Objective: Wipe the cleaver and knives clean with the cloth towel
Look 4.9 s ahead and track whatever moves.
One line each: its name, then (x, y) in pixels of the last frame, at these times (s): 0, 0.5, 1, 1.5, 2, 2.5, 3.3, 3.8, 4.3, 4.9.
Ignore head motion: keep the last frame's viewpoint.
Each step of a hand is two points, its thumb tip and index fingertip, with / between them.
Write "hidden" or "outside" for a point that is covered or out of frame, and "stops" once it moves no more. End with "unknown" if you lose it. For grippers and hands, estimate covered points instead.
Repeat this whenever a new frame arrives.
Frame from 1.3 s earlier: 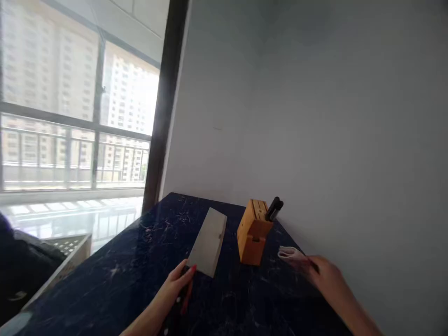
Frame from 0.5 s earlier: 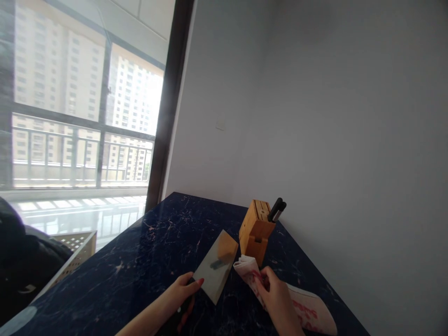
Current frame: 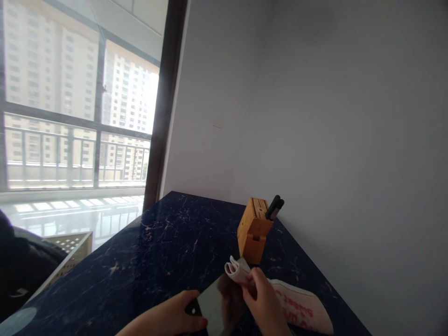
steel cleaver with black handle: (220, 299) (227, 276) (226, 281) (226, 281) (220, 300) (223, 293) (234, 270) (223, 304) (221, 306) (233, 277)
white cloth towel with red lettering: (286, 300) (264, 302) (260, 305) (262, 305) (278, 292) (262, 309) (261, 301) (295, 305) (286, 304) (264, 309)
left hand: (206, 323)/(205, 313) (202, 326)/(209, 311) (203, 327)/(211, 310) (203, 325)/(206, 313) (197, 326)/(206, 313) (199, 325)/(204, 316) (197, 325)/(208, 310) (197, 328)/(208, 318) (198, 328)/(206, 317) (201, 326)/(209, 314)
right hand: (248, 285)/(248, 285) (226, 302)/(212, 287) (223, 313)/(206, 304) (224, 322)/(209, 313) (248, 302)/(235, 299) outside/(211, 328) (221, 309)/(206, 290) (252, 273)/(243, 254) (243, 289)/(230, 272) (220, 315)/(207, 312)

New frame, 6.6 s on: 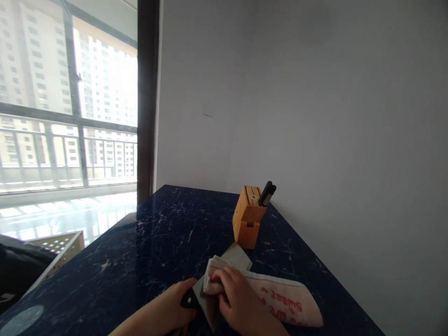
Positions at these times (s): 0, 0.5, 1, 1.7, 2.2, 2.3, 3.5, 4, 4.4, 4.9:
steel cleaver with black handle: (225, 263) (215, 292) (219, 290) (225, 266) (226, 268) (225, 268) (217, 285) (228, 264) (222, 292) (231, 255)
white cloth towel with red lettering: (269, 295) (271, 297) (296, 298) (260, 301) (258, 309) (258, 311) (293, 299) (269, 310) (283, 302) (267, 305)
left hand: (193, 312)/(204, 301) (193, 314)/(205, 301) (193, 317)/(203, 301) (198, 310)/(206, 295) (197, 308)/(207, 294) (198, 308)/(206, 295) (192, 313)/(202, 303) (194, 312)/(205, 300) (199, 311)/(210, 305) (204, 298)/(208, 292)
right hand: (226, 298)/(213, 283) (225, 273)/(214, 262) (248, 261)/(239, 251) (211, 302)/(199, 291) (211, 303)/(199, 287) (212, 306)/(199, 290) (248, 279)/(237, 264) (222, 300)/(208, 282) (240, 266)/(231, 250) (223, 294)/(209, 272)

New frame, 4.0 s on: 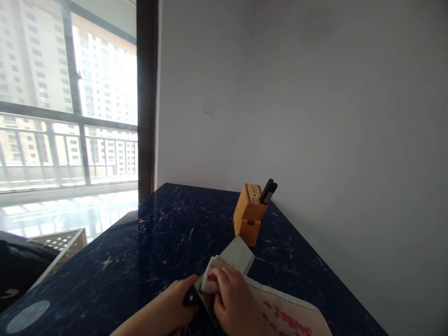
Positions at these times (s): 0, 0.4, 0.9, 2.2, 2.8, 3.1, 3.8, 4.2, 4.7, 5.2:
steel cleaver with black handle: (228, 261) (222, 289) (231, 253) (197, 224) (203, 221) (225, 224) (231, 219) (224, 216) (234, 220) (238, 223)
white cloth towel with red lettering: (270, 307) (283, 299) (267, 302) (271, 309) (284, 311) (290, 316) (280, 320) (272, 313) (282, 318) (279, 316)
left hand: (195, 309)/(205, 296) (199, 308)/(211, 302) (205, 295)/(208, 290) (203, 268)/(203, 259) (205, 260)/(194, 285) (226, 262)/(216, 286) (226, 260)/(221, 267) (224, 254)/(219, 262) (226, 260)/(225, 266) (226, 261)/(225, 268)
right hand: (223, 297)/(209, 279) (240, 263)/(232, 247) (223, 291)/(209, 269) (226, 292)/(208, 272) (243, 262)/(242, 248) (244, 268)/(244, 253) (226, 263)/(217, 259) (227, 252)/(219, 246) (232, 260)/(222, 254) (228, 263)/(216, 260)

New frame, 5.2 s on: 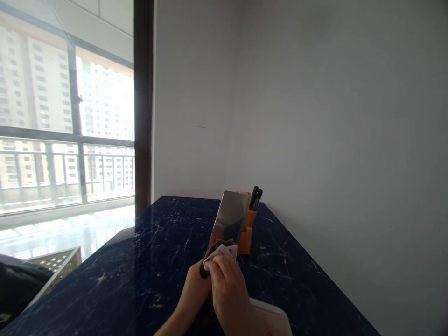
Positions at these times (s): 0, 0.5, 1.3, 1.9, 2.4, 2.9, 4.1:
steel cleaver with black handle: (227, 230) (222, 231) (220, 228) (217, 229) (225, 231) (223, 229) (221, 226)
white cloth towel with red lettering: (259, 314) (256, 318) (259, 322) (260, 323) (261, 323) (260, 322) (262, 325)
right hand: (214, 267)/(203, 265) (209, 271)/(199, 271) (212, 276)/(202, 267) unknown

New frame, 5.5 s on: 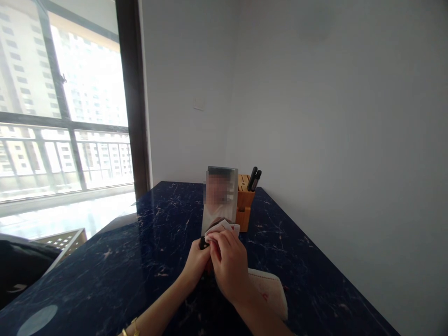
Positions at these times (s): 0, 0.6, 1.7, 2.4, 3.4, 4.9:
steel cleaver with black handle: (219, 205) (221, 205) (227, 208) (213, 206) (220, 208) (203, 201)
white cloth towel with red lettering: (258, 285) (260, 285) (258, 285) (258, 285) (257, 284) (231, 284)
left hand: (219, 245)/(212, 253) (220, 245)/(215, 250) (220, 244)/(218, 251) (216, 239)/(211, 255) (219, 246)/(211, 256) (207, 233)/(206, 242)
right hand: (216, 241)/(208, 238) (215, 244)/(207, 242) (215, 243)/(207, 242) (217, 239)/(212, 239) (214, 243)/(207, 243) (225, 233)/(220, 236)

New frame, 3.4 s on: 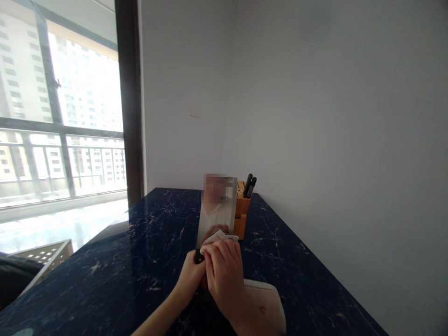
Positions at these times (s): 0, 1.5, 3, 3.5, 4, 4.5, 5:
steel cleaver with black handle: (216, 216) (198, 209) (189, 209) (200, 213) (213, 215) (222, 216) (227, 222)
white cloth towel with red lettering: (253, 296) (226, 297) (226, 296) (227, 296) (237, 288) (252, 292) (229, 296)
left hand: (215, 255)/(206, 267) (202, 243)/(201, 252) (207, 244)/(201, 242) (212, 249)/(207, 245) (211, 253)/(210, 244) (213, 259)/(213, 245) (208, 263)/(212, 244)
right hand: (209, 253)/(202, 253) (220, 242)/(216, 245) (221, 241)/(217, 244) (220, 243)/(215, 244) (235, 237)/(232, 233) (215, 246)/(209, 244) (222, 243)/(215, 242)

